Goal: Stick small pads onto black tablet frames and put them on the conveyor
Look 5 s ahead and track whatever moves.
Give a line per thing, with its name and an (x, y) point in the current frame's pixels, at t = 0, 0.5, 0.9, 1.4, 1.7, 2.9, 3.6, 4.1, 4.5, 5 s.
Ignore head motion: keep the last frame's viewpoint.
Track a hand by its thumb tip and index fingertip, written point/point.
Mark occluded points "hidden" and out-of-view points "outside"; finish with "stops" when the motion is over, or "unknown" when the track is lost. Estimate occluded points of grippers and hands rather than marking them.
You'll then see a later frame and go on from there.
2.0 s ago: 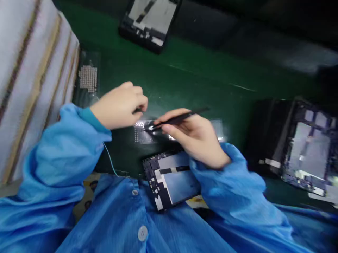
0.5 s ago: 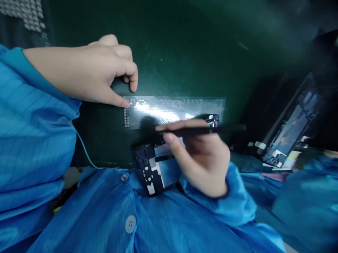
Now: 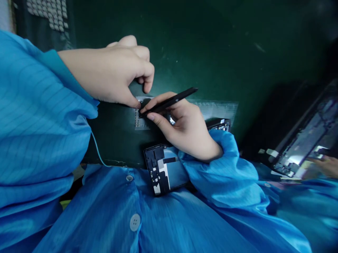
black tweezers: (169, 103) (221, 157) (213, 163) (170, 103) (195, 98) (168, 106) (258, 143) (263, 147) (166, 108) (255, 125)
left hand: (157, 105)/(141, 91) (163, 109)/(141, 87) (165, 106)/(141, 88) (150, 111)/(141, 89) (144, 106)/(140, 88) (133, 107)/(139, 87) (152, 107)/(136, 83) (152, 106)/(134, 82) (135, 104)/(142, 88) (138, 108)/(140, 87)
right hand: (143, 113)/(144, 108) (195, 153)/(203, 149) (183, 151)/(189, 145) (147, 118)/(144, 114) (171, 110)/(168, 109) (146, 119)/(143, 115) (233, 136)/(235, 135) (226, 135)/(234, 129) (145, 120)/(142, 117) (225, 129)/(212, 125)

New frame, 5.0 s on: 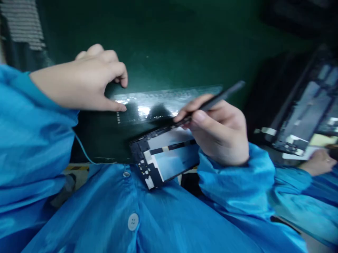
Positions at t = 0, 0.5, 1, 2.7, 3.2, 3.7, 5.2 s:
black tweezers: (210, 104) (251, 168) (248, 171) outside outside (325, 139) (189, 140)
black tablet frame: (170, 151) (177, 143) (173, 141) outside outside outside hidden
black tablet frame: hidden hidden hidden outside outside (197, 163) (172, 139)
left hand: (121, 107)/(121, 89) (163, 158)/(150, 141) (175, 160)/(151, 137) outside/(214, 16) unknown
right hand: (186, 112)/(180, 111) (225, 161)/(228, 160) (221, 162)/(226, 159) (250, 1)/(273, 18) outside outside/(280, 133) (173, 140)/(176, 134)

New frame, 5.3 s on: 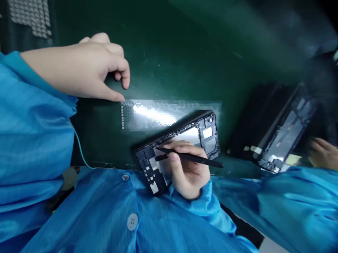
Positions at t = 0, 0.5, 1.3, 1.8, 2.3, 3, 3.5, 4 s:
black tweezers: (189, 157) (202, 142) (154, 83) (199, 150) (179, 101) (150, 85) (230, 135) (252, 119)
left hand: (142, 98)/(123, 89) (142, 95)/(123, 87) (128, 98)/(122, 88) (140, 99)/(120, 85) (143, 93)/(122, 87) (147, 97)/(123, 89) unknown
right hand: (173, 157)/(178, 153) (163, 144)/(165, 135) (133, 98)/(138, 95) (176, 146)/(183, 143) (145, 118)/(147, 113) (128, 105)/(135, 97) (210, 131)/(213, 129) (199, 119)/(200, 114)

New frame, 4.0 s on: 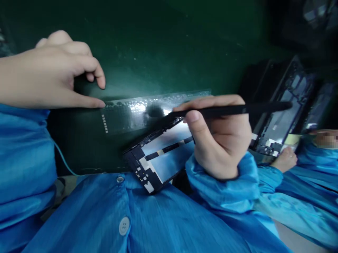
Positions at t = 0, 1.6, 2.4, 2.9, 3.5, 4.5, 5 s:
black tweezers: (230, 110) (220, 123) (122, 95) (252, 158) (243, 166) hidden hidden
black tablet frame: (165, 149) (165, 149) (165, 149) (184, 149) (182, 145) hidden hidden
left hand: (111, 95)/(98, 86) (108, 98)/(97, 85) (107, 102)/(103, 88) (163, 160)/(142, 136) (158, 162)/(144, 131) outside (108, 74)/(80, 2)
right hand: (179, 115)/(179, 109) (196, 118)/(199, 114) (104, 114)/(106, 109) (228, 155)/(231, 151) (214, 160)/(225, 158) unknown

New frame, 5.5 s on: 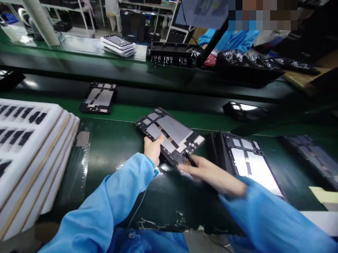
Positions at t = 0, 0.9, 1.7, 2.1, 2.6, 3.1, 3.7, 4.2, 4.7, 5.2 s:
black tweezers: (190, 159) (131, 165) (155, 198) (150, 199) (133, 167) (152, 179) (156, 194) (132, 169) (169, 172) (172, 178)
black tablet frame: (169, 134) (152, 203) stops
left hand: (160, 130)/(159, 131) (130, 168)/(125, 161) (126, 142)/(122, 155) (133, 154)/(124, 157) (127, 170)/(129, 159) (130, 170)/(127, 159) (127, 172)/(127, 158) (128, 170)/(129, 158) (132, 170)/(126, 159) (128, 168)/(125, 157)
right hand: (178, 161)/(188, 168) (124, 175)/(123, 171) (147, 201)/(146, 194) (143, 200)/(138, 193) (124, 177)/(124, 173) (141, 185)/(141, 180) (142, 193)/(139, 186) (122, 180)/(123, 175) (159, 173)/(159, 170) (161, 180)/(161, 175)

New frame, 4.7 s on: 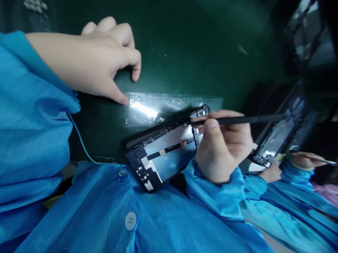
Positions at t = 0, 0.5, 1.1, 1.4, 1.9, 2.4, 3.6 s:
black tweezers: (238, 120) (220, 128) (153, 103) (165, 95) (230, 122) (164, 106) (242, 162)
black tablet frame: (169, 148) (169, 148) (169, 148) (169, 148) (169, 148) (169, 148) (186, 148)
left hand: (153, 102)/(129, 80) (146, 97)/(126, 77) (126, 101)/(131, 80) (125, 99)/(129, 78) (142, 97)/(124, 73) (129, 101)/(125, 73) (167, 165)/(151, 130)
right hand: (202, 117)/(206, 113) (191, 126)/(196, 119) (131, 118)/(128, 112) (147, 110)/(145, 107) (202, 119)/(205, 114) (144, 120)/(140, 115) (218, 158)/(221, 155)

